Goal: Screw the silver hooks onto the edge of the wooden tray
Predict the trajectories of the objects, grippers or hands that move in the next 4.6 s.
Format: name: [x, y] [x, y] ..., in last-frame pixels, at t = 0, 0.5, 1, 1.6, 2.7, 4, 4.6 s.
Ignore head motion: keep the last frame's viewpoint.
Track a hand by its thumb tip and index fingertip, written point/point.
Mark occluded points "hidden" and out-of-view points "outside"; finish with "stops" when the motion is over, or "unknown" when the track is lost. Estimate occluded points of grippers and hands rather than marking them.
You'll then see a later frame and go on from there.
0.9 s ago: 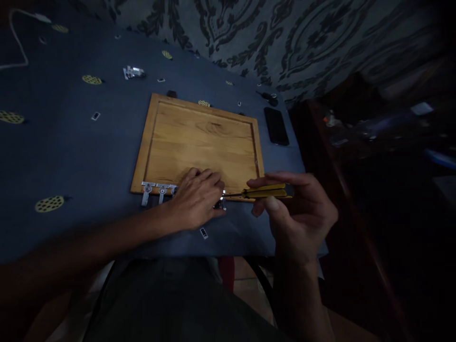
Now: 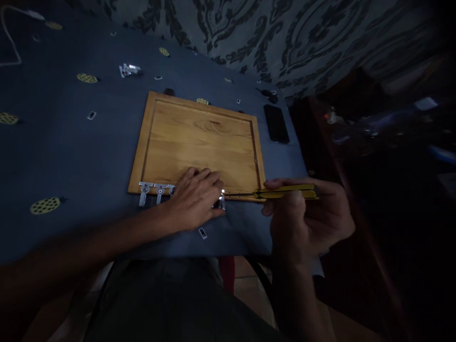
yellow and black screwdriver: [275, 193] [268, 192] [263, 193] [260, 193] [265, 190] [261, 189] [290, 196]
right hand: [283, 185]/[288, 185] [271, 185]/[277, 183] [266, 189]/[274, 184] [268, 191]/[273, 177] [277, 184]/[275, 177] [258, 185]/[260, 181] [300, 188]/[298, 188]

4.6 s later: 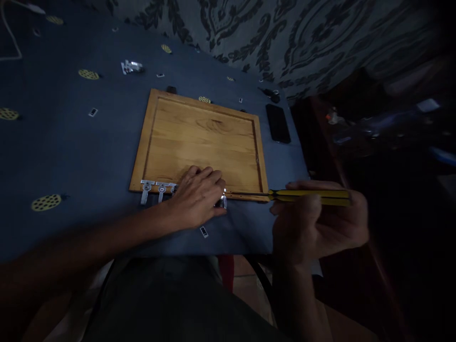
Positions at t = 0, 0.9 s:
yellow and black screwdriver: [294, 196] [267, 188]
right hand: [304, 187]/[302, 188] [267, 187]/[262, 179]

